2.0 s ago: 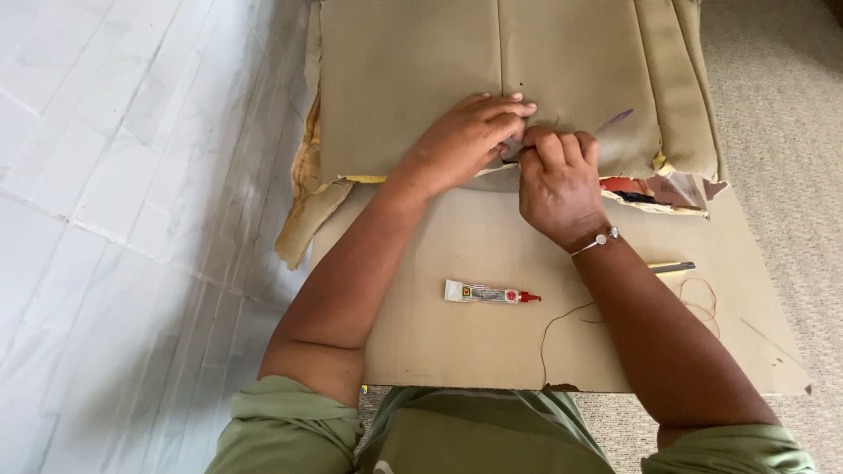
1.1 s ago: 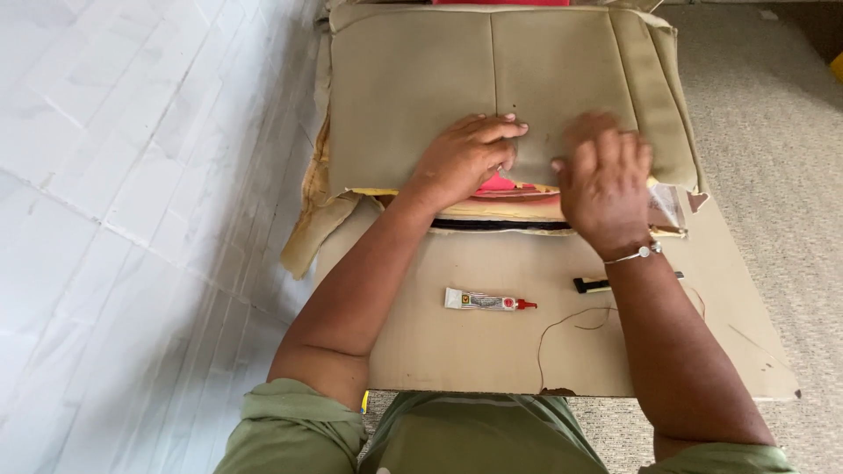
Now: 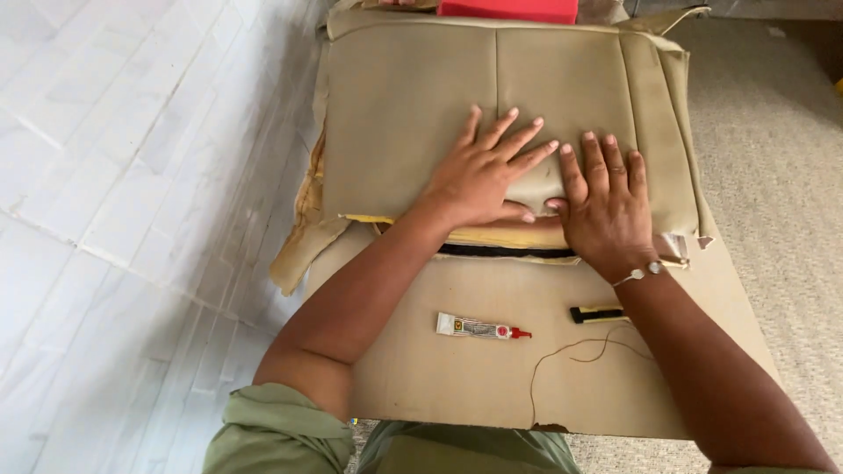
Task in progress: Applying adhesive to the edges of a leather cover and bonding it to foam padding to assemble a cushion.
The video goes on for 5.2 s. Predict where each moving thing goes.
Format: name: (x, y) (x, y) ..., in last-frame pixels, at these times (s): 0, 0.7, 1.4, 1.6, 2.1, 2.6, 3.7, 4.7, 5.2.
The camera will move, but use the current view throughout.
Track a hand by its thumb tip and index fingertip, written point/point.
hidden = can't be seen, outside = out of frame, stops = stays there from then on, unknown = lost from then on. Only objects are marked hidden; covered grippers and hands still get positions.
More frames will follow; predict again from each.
left hand: (537, 222)/(555, 143) (527, 200)/(552, 142) (522, 201)/(552, 148) (529, 202)/(555, 149) (532, 208)/(561, 154) (532, 209)/(561, 155) (520, 220)/(546, 148) (486, 189)/(510, 150) (485, 193)/(494, 184)
right hand: (547, 197)/(566, 147) (541, 267)/(538, 244) (570, 197)/(565, 202) (571, 194)/(572, 205) (606, 212)/(600, 148) (619, 203)/(599, 197) (503, 215)/(527, 163) (516, 190)/(519, 192) (510, 195)/(520, 196)

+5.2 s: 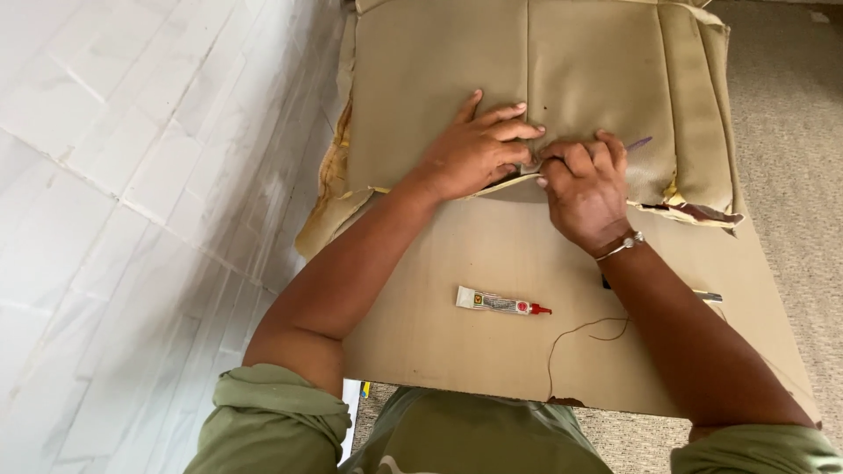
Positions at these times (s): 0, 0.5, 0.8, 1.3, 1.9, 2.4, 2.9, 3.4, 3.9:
left hand: (510, 170)/(521, 161) (504, 183)/(528, 162) (502, 199)/(520, 139) (467, 165)/(465, 158) (464, 189)/(451, 182) (460, 173)/(447, 173) (532, 200)/(590, 145) (532, 185)/(564, 145) (542, 178)/(569, 163)
right hand: (536, 172)/(547, 173) (535, 170)/(531, 155) (538, 175)/(509, 160) (535, 171)/(507, 159) (537, 172)/(508, 157) (544, 170)/(512, 158) (543, 165)/(533, 162) (588, 174)/(586, 139) (597, 188)/(606, 140)

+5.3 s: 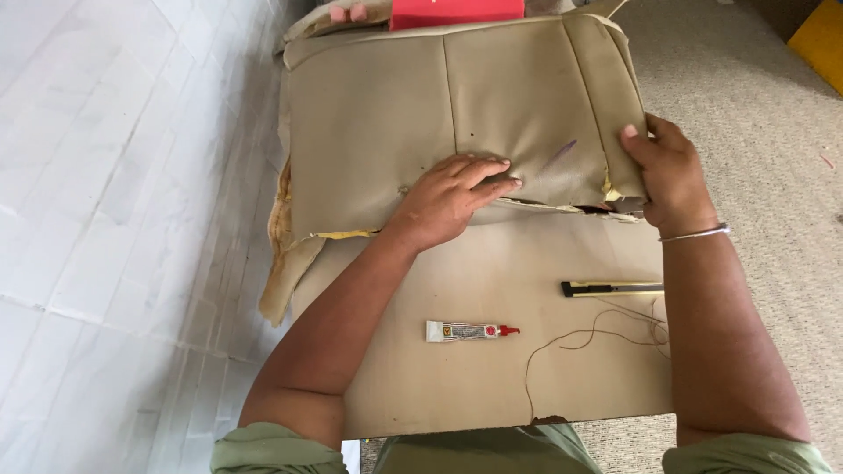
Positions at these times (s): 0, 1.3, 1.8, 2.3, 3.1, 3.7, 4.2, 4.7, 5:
beige leather-covered cushion: (464, 125) (459, 127) (461, 125) (465, 130) (467, 122) (474, 136) (480, 128) (484, 134) (485, 133)
yellow and black utility knife: (619, 288) (619, 288) (619, 288) (619, 288) (619, 288) (619, 288) (545, 252) (468, 242) (458, 238)
left hand: (459, 190)/(515, 183) (466, 191)/(517, 182) (483, 191)/(509, 152) (474, 220)/(480, 150) (443, 209)/(430, 146) (298, 210)/(290, 209) (339, 235)/(334, 215) (350, 256)/(341, 248) (353, 272)/(351, 257)
right hand: (624, 126)/(619, 121) (570, 155)/(581, 119) (493, 196)/(498, 151) (492, 191)/(493, 148) (509, 188)/(509, 137) (615, 287)/(598, 263) (573, 248)/(564, 244) (488, 212)/(482, 210) (493, 209)/(476, 195)

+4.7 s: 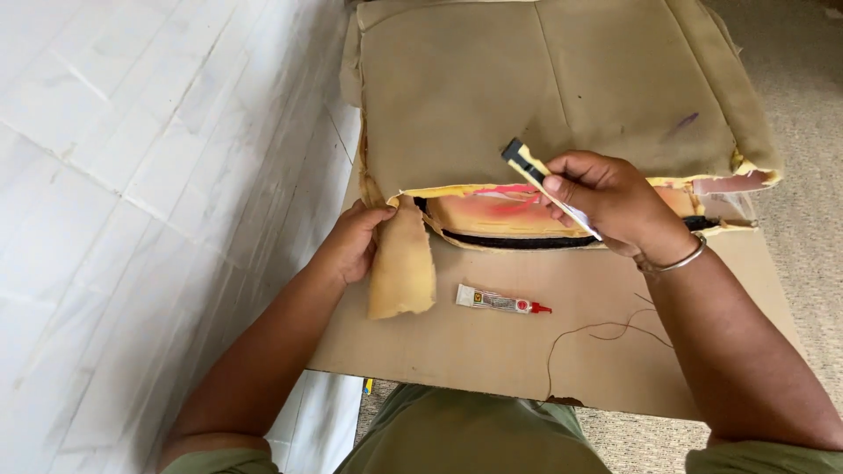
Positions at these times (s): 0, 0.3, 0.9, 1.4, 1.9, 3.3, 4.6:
yellow and black utility knife: (553, 190) (548, 180) (572, 174) (549, 262) (554, 250) stops
left hand: (395, 207)/(386, 199) (395, 224)/(393, 211) (393, 232)/(378, 198) (374, 240)/(361, 209) (374, 229)/(369, 184) (503, 185)/(529, 131) (530, 191)/(566, 121)
right hand: (549, 184)/(543, 182) (555, 181)/(541, 164) (566, 176)/(562, 163) (552, 261)/(581, 263) (479, 97)/(488, 103) (510, 243)/(509, 231) (566, 189)/(575, 121)

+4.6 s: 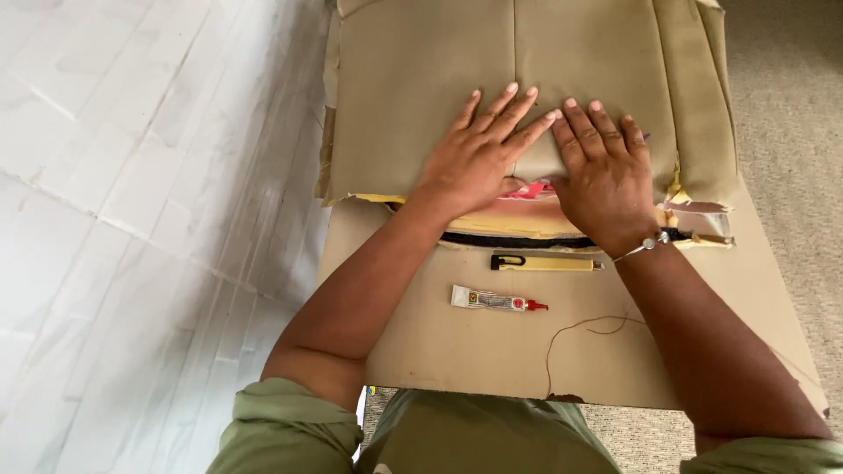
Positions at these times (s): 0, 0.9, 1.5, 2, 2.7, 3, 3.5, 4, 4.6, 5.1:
left hand: (518, 191)/(550, 119) (519, 163)/(554, 132) (518, 181)/(557, 148) (531, 161)/(552, 129) (534, 187)/(549, 119) (533, 186)/(549, 119) (528, 183)/(548, 122) (537, 184)/(550, 116) (509, 187)/(513, 106) (532, 175)/(544, 117)
right hand: (554, 188)/(559, 118) (499, 219)/(487, 203) (509, 235)/(496, 225) (581, 170)/(586, 116) (561, 188)/(574, 125) (561, 190)/(574, 125) (563, 187)/(573, 124) (589, 182)/(610, 114) (574, 190)/(601, 120) (544, 176)/(558, 116)

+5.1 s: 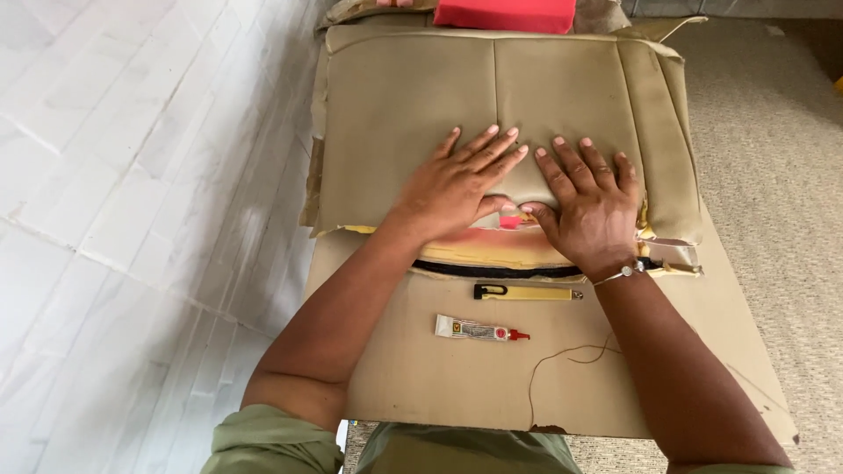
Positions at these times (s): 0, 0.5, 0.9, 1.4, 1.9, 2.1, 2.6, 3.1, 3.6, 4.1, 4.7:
glue tube with red nozzle: (479, 329) (479, 329) (479, 329) (479, 329) (479, 329) (479, 329) (479, 329) (500, 315) (597, 227) (559, 228) (544, 227)
left hand: (513, 204)/(524, 150) (510, 207)/(520, 154) (518, 203)/(523, 147) (516, 206)/(523, 149) (515, 205)/(523, 148) (514, 206)/(523, 147) (518, 205)/(522, 144) (521, 239)/(533, 144) (517, 173)/(518, 178) (507, 208)/(528, 168) (510, 154)/(493, 176)
right hand: (524, 205)/(537, 150) (534, 207)/(542, 154) (534, 219)/(545, 154) (537, 214)/(554, 150) (538, 213)/(559, 152) (556, 214)/(566, 154) (501, 330)/(508, 320) (510, 334)/(498, 324) (562, 231)/(588, 215) (539, 222)/(542, 210) (530, 223)/(532, 208)

